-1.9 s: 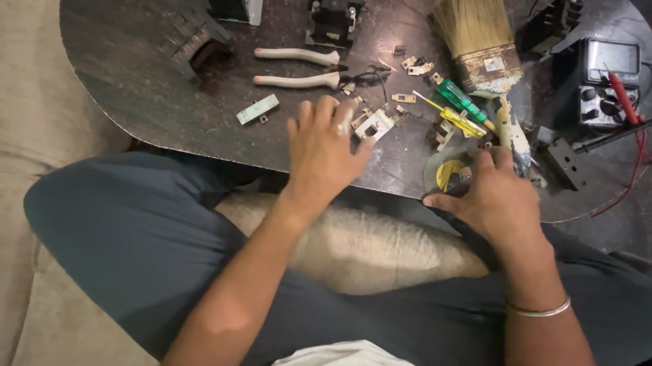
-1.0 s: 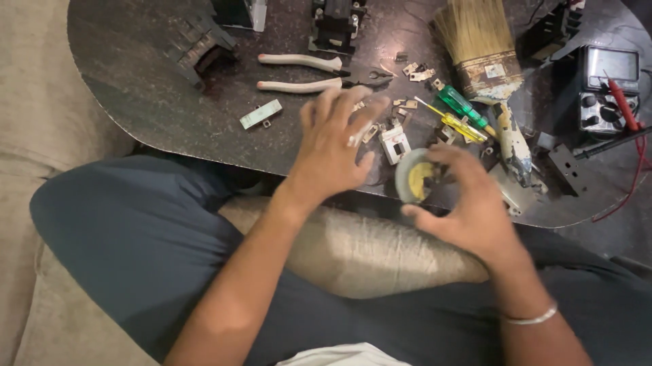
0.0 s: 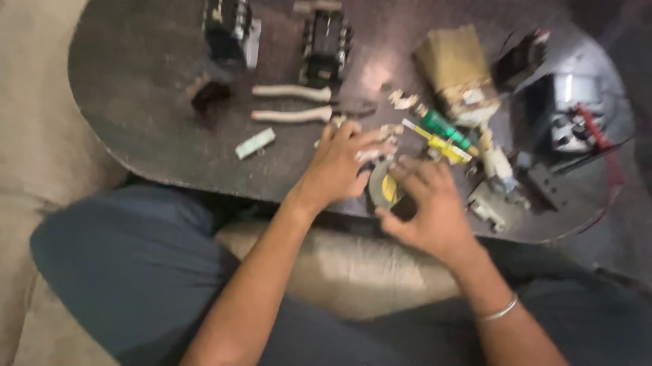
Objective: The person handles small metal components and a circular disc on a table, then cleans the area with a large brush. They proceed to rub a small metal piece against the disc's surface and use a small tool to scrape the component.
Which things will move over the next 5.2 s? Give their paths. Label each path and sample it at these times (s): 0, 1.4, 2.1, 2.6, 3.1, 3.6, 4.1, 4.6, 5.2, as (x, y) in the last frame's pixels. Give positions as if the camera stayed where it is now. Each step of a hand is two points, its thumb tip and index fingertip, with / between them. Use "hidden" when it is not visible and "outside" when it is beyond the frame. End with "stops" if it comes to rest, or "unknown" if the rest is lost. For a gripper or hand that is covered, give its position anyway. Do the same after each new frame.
grey abrasive disc with yellow label: (393, 188) (398, 190) (401, 190) (406, 182) (405, 183) (403, 188) (404, 188) (400, 192) (399, 192)
white switch component with black wire: (382, 153) (393, 169) (386, 167) stops
right hand: (382, 215)/(394, 170) (382, 215)/(403, 176) (390, 214)/(407, 179) (395, 206)/(410, 170) (393, 207)/(408, 169) (393, 211)/(405, 175) (396, 214)/(407, 179) (396, 221)/(403, 180) (392, 219)/(403, 184)

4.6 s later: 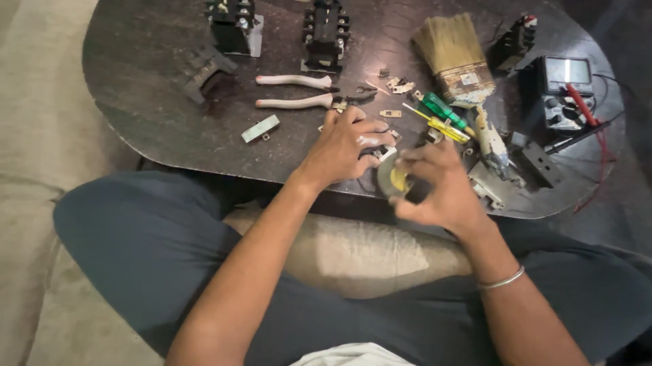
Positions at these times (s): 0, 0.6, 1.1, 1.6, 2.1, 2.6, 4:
right hand: (396, 206)/(401, 167) (392, 204)/(401, 170) (387, 214)/(391, 178) (388, 211)/(392, 171) (391, 198)/(402, 162) (394, 194)/(406, 159) (397, 191)/(409, 157)

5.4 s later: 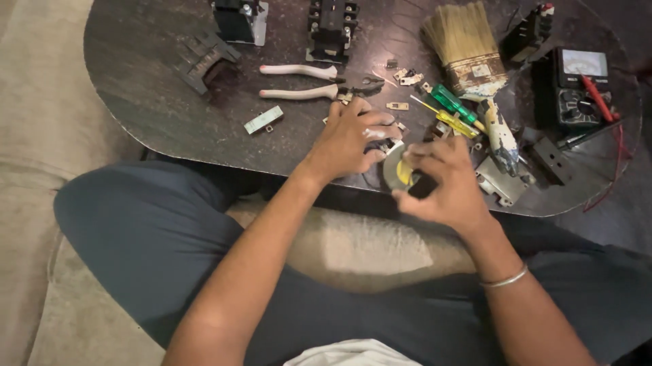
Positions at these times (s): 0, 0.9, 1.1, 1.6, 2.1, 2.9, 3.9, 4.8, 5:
grey abrasive disc with yellow label: (405, 171) (409, 169) (415, 159) (429, 158) (422, 167) (401, 182) (422, 165) (415, 169) (459, 145)
right hand: (399, 196)/(407, 159) (403, 195)/(412, 159) (408, 181)/(421, 147) (418, 173)/(430, 148) (417, 193)/(421, 157) (397, 213)/(397, 174) (413, 189)/(420, 157) (411, 199)/(413, 163) (450, 165)/(461, 131)

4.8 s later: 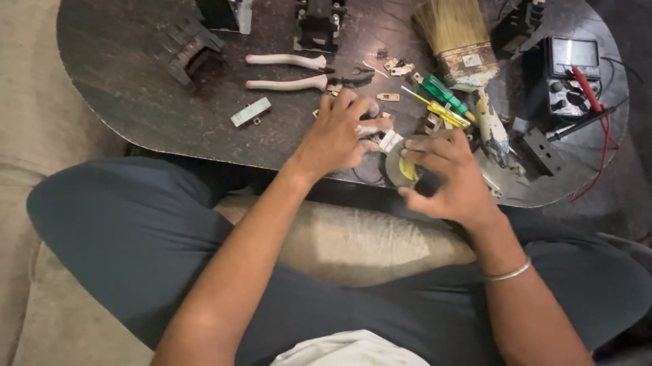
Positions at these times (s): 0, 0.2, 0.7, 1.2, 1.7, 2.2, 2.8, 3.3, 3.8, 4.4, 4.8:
grey abrasive disc with yellow label: (409, 165) (453, 140) (403, 166) stops
white switch component with black wire: (390, 141) (395, 146) (381, 93) (387, 103) (344, 73) (384, 37) (402, 68) (377, 70) (423, 11) (421, 17) (421, 17)
large paintbrush: (468, 63) (468, 63) (468, 63) (469, 57) (427, 120) (521, 70) (500, 100) (596, 52) (509, 71) (498, 70) (501, 57)
left hand: (375, 151)/(390, 126) (374, 153)/(388, 128) (363, 114)/(356, 86) (369, 119)/(370, 90) (350, 90)/(348, 56) (364, 75)/(359, 40) (383, 109)/(385, 74) (358, 105)/(348, 69) (426, 19)/outside (430, 84)/(430, 58) (388, 139)/(391, 123)
right hand: (406, 194)/(408, 158) (445, 160)/(455, 126) (398, 195)/(407, 163) (481, 111)/(496, 88) (485, 183)/(468, 144) (550, 166)/(544, 130) (546, 178)/(532, 158) (584, 136)/(596, 103) (506, 129)/(516, 110) (496, 130)/(515, 103) (472, 141)/(490, 118)

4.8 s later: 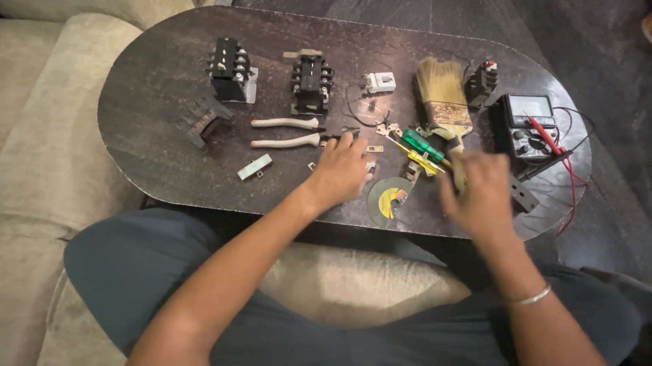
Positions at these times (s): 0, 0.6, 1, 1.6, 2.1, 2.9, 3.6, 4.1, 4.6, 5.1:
grey abrasive disc with yellow label: (391, 201) (401, 200) (396, 200) (401, 207) (401, 207) (401, 207) (401, 207) (404, 211) hidden hidden
large paintbrush: (447, 115) (447, 115) (447, 115) (447, 115) (500, 88) (363, 197) (371, 245) (524, 224) (398, 224) (386, 225)
small copper contact piece: (372, 171) (372, 171) (364, 175) (348, 164) (337, 158) (307, 125) (314, 133) hidden hidden hidden
left hand: (368, 179)/(369, 165) (347, 192)/(360, 172) (355, 180)/(363, 171) (341, 165)/(343, 170) (334, 156)/(337, 160) (299, 127)/(309, 135) (302, 129)/(313, 139) (391, 240)/(399, 229) (325, 199)/(324, 200) (322, 185)/(318, 185)
right hand: (439, 178)/(451, 157) (404, 210)/(394, 190) (403, 210)/(392, 189) (461, 150)/(479, 109) (521, 118)/(499, 113) (386, 222)/(384, 205) (417, 230)/(407, 222) outside/(617, 245) (448, 243)/(442, 227) (425, 250)/(423, 247)

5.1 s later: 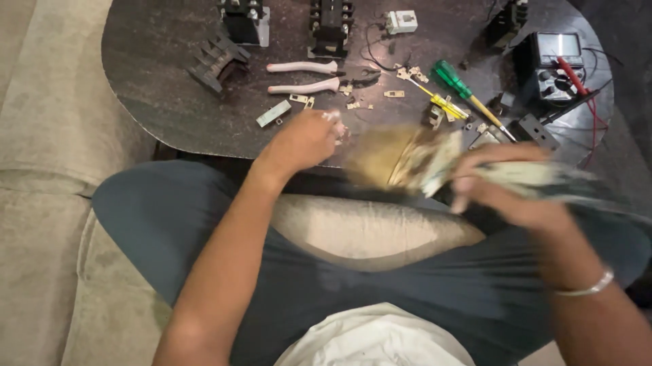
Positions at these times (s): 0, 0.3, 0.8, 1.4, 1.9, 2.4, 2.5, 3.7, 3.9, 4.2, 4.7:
grey abrasive disc with yellow label: hidden hidden hidden (334, 132) (372, 132) (378, 125) (378, 125) (399, 148) (398, 152) (403, 149) (391, 150)
large paintbrush: (420, 161) (511, 175) (495, 163) (355, 196) (545, 92) (486, 68) (483, 67) (476, 66) stops
small copper contact piece: hidden hidden hidden hidden hidden (356, 111) (354, 112) (368, 136) (371, 135) (371, 131) (367, 135)
left hand: (341, 130)/(336, 131) (340, 127)/(335, 128) (338, 120)/(334, 122) (333, 112)/(331, 116) (370, 128)/(371, 131) (358, 111)/(356, 112) (358, 111)/(354, 114) (363, 143)/(368, 130) (357, 140)/(372, 130) (358, 144)/(375, 124) (361, 148)/(367, 133)
right hand: (456, 186)/(453, 184) (512, 193)/(508, 186) (529, 172)/(523, 165) (379, 237)/(374, 229) (519, 146)/(530, 138) (495, 124)/(481, 103) (505, 118)/(480, 101) (398, 176)/(404, 141) (395, 180)/(405, 144) (399, 177)/(406, 140) (385, 178)/(379, 142)

